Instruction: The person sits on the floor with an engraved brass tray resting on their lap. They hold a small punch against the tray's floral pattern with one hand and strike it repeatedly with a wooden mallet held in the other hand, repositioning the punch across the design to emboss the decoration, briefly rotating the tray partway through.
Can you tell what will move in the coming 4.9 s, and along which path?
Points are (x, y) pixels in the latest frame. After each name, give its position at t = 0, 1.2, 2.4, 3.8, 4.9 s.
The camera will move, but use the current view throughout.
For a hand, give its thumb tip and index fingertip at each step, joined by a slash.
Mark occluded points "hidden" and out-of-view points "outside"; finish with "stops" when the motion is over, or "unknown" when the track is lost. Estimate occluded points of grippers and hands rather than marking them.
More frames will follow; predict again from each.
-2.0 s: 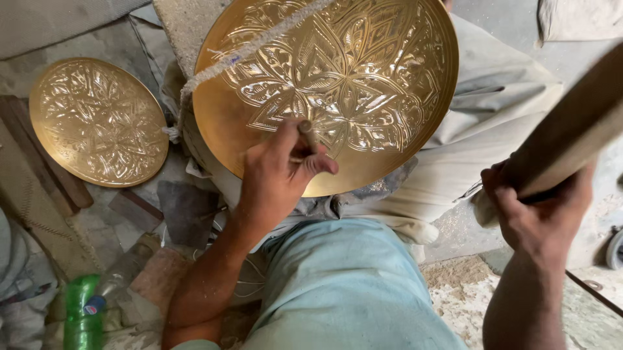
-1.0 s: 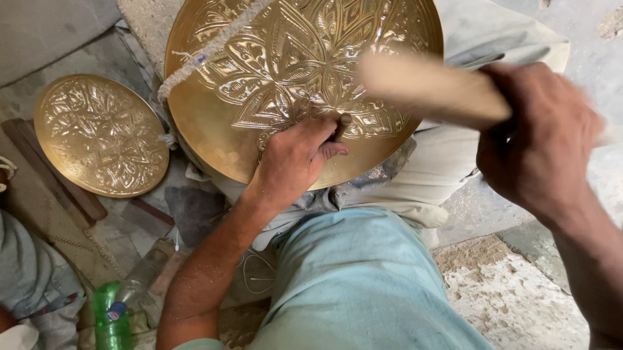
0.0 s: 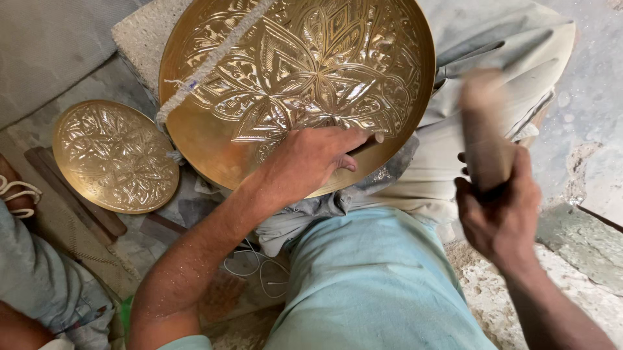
small metal punch: (364, 145) (324, 143) (332, 176) (321, 137) (398, 123)
wooden mallet stick: (489, 156) (447, 136) (421, 197) (508, 90) (535, 114)
left hand: (358, 162)/(372, 133) (325, 158)/(331, 134) (318, 175)/(329, 173) (334, 152)/(320, 120) (399, 146)/(397, 112)
right hand: (465, 182)/(487, 152) (437, 173)/(444, 138) (399, 201)/(422, 174) (450, 138)/(494, 98) (534, 133)/(554, 93)

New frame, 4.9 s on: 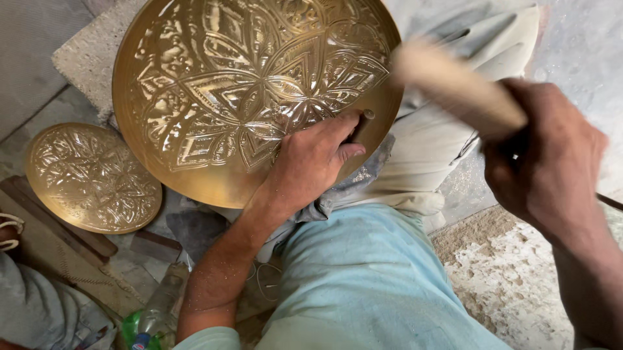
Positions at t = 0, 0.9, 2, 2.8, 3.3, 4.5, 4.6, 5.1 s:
large engraved brass tray: (258, 87) (261, 82) (214, 107) stops
small metal punch: (359, 126) (71, 200) (235, 175) (330, 153) (320, 140) (286, 149) (284, 148) (288, 153)
wooden mallet stick: (487, 107) (361, 96) (445, 102) (482, 175) (436, 140) (399, 125) (411, 111) (399, 128)
left hand: (363, 149)/(357, 116) (93, 159)/(28, 120) (244, 181)/(222, 165) (327, 156)/(341, 136) (314, 146)/(327, 121) (298, 162)/(285, 145) (295, 165)/(283, 143) (297, 165)/(286, 148)
right hand: (488, 126)/(501, 86) (342, 142)/(366, 89) (405, 149)/(449, 110) (450, 175)/(486, 142) (439, 156)/(453, 126) (441, 134)/(429, 84) (434, 131)/(423, 77) (434, 139)/(415, 85)

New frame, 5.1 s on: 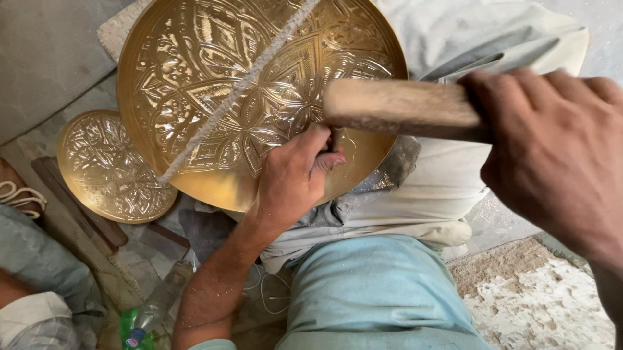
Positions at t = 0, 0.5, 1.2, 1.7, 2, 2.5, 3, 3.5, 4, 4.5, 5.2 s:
small metal punch: (333, 139) (339, 135) (350, 143) (346, 157) (348, 161) (324, 144) (267, 138) (135, 223) (141, 175) (67, 139) (103, 186)
wooden mallet stick: (467, 112) (475, 108) (463, 131) (437, 168) (419, 163) (541, 102) (470, 129) (403, 195) stops
left hand: (341, 153)/(332, 133) (342, 156)/(336, 132) (334, 159)/(346, 136) (335, 167)/(353, 149) (335, 169)/(347, 147) (327, 151)/(328, 131) (285, 144)/(270, 126) (171, 204)/(141, 194) (170, 151)/(150, 130) (107, 104)/(54, 67) (118, 157)/(88, 142)
right hand: (499, 131)/(485, 69) (486, 140)/(499, 83) (484, 167)/(481, 123) (472, 187)/(471, 147) (461, 193)/(469, 153) (519, 156)/(537, 110) (518, 159)/(554, 105) (595, 132)/outside unknown

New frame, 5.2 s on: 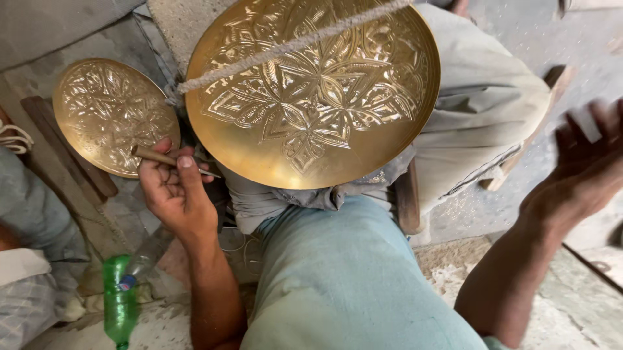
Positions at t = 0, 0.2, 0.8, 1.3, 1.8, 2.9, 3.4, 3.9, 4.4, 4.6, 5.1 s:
small metal punch: (165, 159) (186, 158) (295, 131) (172, 143) hidden (110, 3) (127, 0) (185, 107) (153, 122) (207, 147) (351, 136)
wooden mallet stick: (408, 194) (408, 194) (408, 194) (408, 194) (408, 194) (408, 194) (408, 194) (408, 194) (408, 194) (395, 187) (477, 131)
white rope: (297, 44) (297, 44) (297, 44) (297, 44) (297, 44) (297, 44) (297, 44) (280, 29) (284, 43) stops
left hand: (182, 138)/(155, 121) (207, 151)/(188, 136) (307, 149)/(295, 124) (182, 139)/(174, 134) (213, 165)/(198, 142) outside outside (201, 86)/(192, 87) (172, 130)/(169, 116) (226, 150)/(219, 139) (351, 159)/(349, 134)
right hand: outside/(602, 106) (542, 144)/(517, 125) (380, 179)/(414, 130) (396, 116)/(402, 112) (424, 190)/(431, 155) outside (406, 3)/outside outside (443, 16)/outside (399, 112)/(403, 71) (443, 168)/(472, 135)

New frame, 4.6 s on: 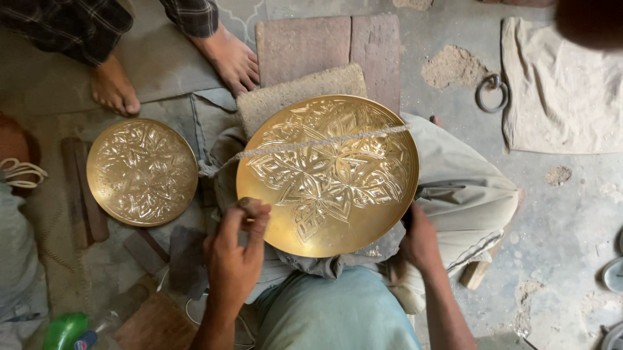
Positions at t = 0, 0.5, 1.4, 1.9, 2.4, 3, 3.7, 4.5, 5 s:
small metal punch: (250, 208) (360, 219) (366, 229) (368, 243) (365, 251) (360, 254) (354, 202) (356, 209) (373, 214)
wooden mallet stick: (397, 264) (459, 230) (431, 269) (441, 279) (429, 279) (419, 287) (474, 215) (486, 223) (471, 233)
left hand: (266, 213)/(260, 203) (358, 238)/(359, 218) (355, 246)/(362, 231) (347, 249)/(368, 240) (343, 253)/(358, 249) (336, 251)/(351, 249) (359, 217)/(355, 196) (363, 224)/(358, 206) (365, 224)/(375, 208)
right hand: (398, 207)/(401, 178) (431, 259)/(454, 235) (437, 293)/(448, 266) (423, 296)/(440, 275) (415, 298)/(431, 276) (415, 304)/(428, 281) (463, 232)/(484, 208) (475, 223)/(465, 193) (466, 254)/(472, 221)

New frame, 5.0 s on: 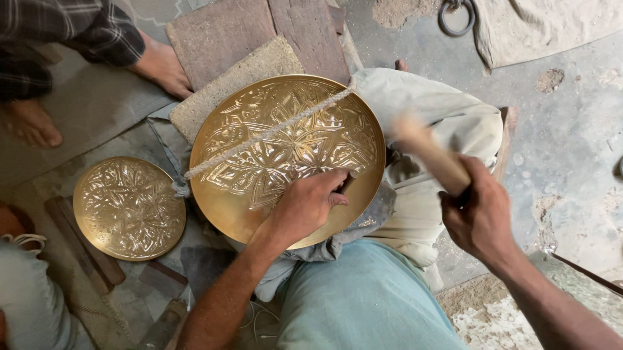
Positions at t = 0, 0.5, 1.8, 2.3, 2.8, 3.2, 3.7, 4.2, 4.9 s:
small metal punch: (347, 183) (354, 190) (349, 194) (354, 207) (336, 194) (343, 197) (348, 209) (346, 218) (333, 198)
wooden mallet stick: (448, 173) (435, 204) (434, 206) (425, 227) (424, 202) (429, 224) (425, 222) (429, 228) (441, 208)
left hand: (342, 195)/(346, 176) (340, 197)/(359, 180) (341, 208)/(351, 187) (337, 213)/(358, 200) (328, 209)/(336, 188) (336, 215)/(344, 196) (333, 219)/(348, 202) (328, 224)/(346, 214) (329, 216)/(337, 194)
right hand: (455, 193)/(452, 158) (443, 218)/(448, 186) (442, 231)/(446, 196) (431, 245)/(441, 215) (435, 218)/(431, 184) (437, 238)/(437, 203) (431, 256)/(435, 221) (421, 256)/(429, 226) (425, 233)/(441, 211)

